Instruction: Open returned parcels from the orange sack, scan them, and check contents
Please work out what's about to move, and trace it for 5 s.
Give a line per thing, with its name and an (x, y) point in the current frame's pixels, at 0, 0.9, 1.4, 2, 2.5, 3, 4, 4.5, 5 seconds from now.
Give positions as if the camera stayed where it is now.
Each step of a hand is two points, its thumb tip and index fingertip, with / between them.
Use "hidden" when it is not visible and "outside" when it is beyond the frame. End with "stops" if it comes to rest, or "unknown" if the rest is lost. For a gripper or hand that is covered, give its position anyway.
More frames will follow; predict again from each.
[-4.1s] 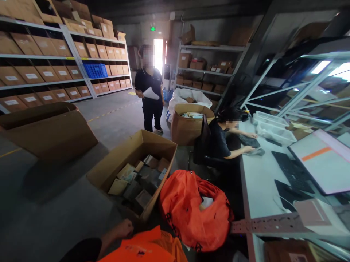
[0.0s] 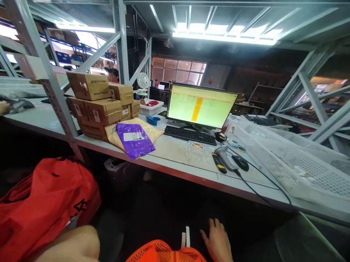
right hand: (206, 230)/(207, 223) (239, 181)/(235, 181) (235, 161)/(236, 157) stops

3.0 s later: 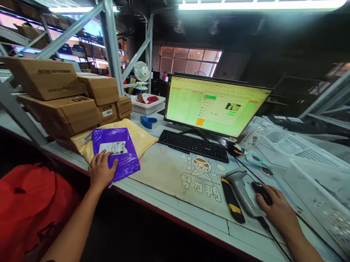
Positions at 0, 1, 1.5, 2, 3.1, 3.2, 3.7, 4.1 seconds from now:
purple plastic mailer: (115, 153) (115, 153) (114, 153) (116, 152) (173, 191) stops
grey barcode scanner: (243, 192) (243, 192) (243, 192) (243, 192) (243, 192) (243, 192) (237, 182) (224, 191)
black computer mouse: (262, 193) (265, 194) (264, 194) (263, 194) (268, 200) stops
left hand: (116, 158)/(112, 153) (116, 158)/(111, 152) (115, 158)/(111, 152) (110, 147)/(106, 143) (168, 177)/(166, 174) stops

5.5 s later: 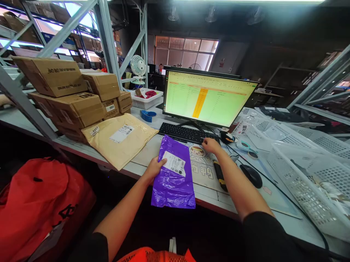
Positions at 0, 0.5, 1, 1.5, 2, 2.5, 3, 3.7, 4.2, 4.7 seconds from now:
purple plastic mailer: (174, 173) (173, 167) (171, 166) (172, 166) (171, 164) (170, 165) (177, 166) (181, 173) (182, 173) (183, 172)
black and yellow utility knife: (220, 176) (223, 167) (183, 167) (219, 166) (221, 175) stops
left hand: (167, 157)/(167, 157) (173, 182)/(177, 173) (163, 159)/(163, 159) (163, 158)/(162, 158) (172, 158)/(173, 159) (171, 154)/(171, 155) (169, 148)/(169, 147) (176, 166)/(176, 166) (174, 157)/(174, 157) (175, 154)/(176, 155)
right hand: (203, 145)/(203, 146) (222, 174)/(222, 167) (185, 170)/(179, 163) (219, 171)/(217, 164) (178, 168)/(175, 161) (174, 165)/(172, 163) (183, 181)/(182, 185) (182, 176)/(179, 172) (181, 172)/(179, 169) (183, 173)/(185, 168)

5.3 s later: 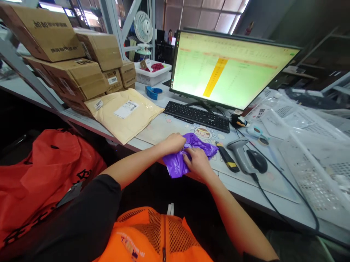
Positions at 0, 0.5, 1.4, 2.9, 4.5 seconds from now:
purple plastic mailer: (188, 154) (185, 148) (177, 136) (182, 160) (183, 152)
small yellow envelope with handwriting: hidden hidden hidden (183, 156) (191, 141)
left hand: (182, 145)/(182, 145) (179, 133)/(182, 128) (169, 113)/(172, 112) (160, 104)/(159, 109) (192, 147)/(195, 134)
right hand: (184, 154)/(185, 153) (181, 151)/(184, 155) (164, 149)/(169, 151) (188, 171)/(193, 180) (197, 149)/(196, 135)

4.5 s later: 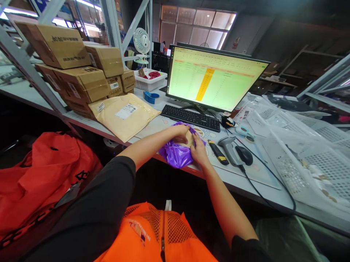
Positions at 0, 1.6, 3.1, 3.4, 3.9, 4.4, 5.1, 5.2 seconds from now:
small yellow envelope with handwriting: (186, 139) (190, 138) (173, 142) (172, 143) (173, 141) (178, 146) stops
left hand: (187, 144)/(190, 133) (176, 135)/(174, 128) (186, 152)/(185, 144) (186, 155)/(188, 156) (188, 151)/(189, 152) (189, 161)/(191, 162) (189, 160)/(188, 163) (191, 161)/(189, 164)
right hand: (192, 146)/(191, 134) (256, 165)/(260, 159) (188, 152)/(189, 157) (187, 151)/(187, 159) (191, 149)/(191, 154) unknown

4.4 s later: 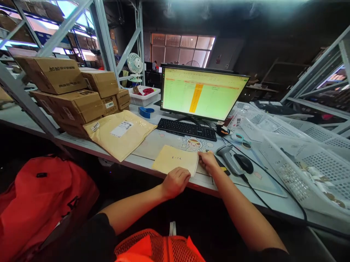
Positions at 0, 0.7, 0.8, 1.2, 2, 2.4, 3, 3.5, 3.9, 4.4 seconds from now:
small yellow envelope with handwriting: (176, 160) (174, 161) (173, 161) (175, 161) (177, 163) (158, 158) (156, 158) stops
left hand: (188, 176)/(191, 177) (189, 175)/(188, 178) (190, 176)/(189, 179) (160, 149)/(157, 146) (160, 143)/(161, 147) (148, 139)/(150, 140) (205, 176)/(202, 169) (199, 166)/(201, 169) stops

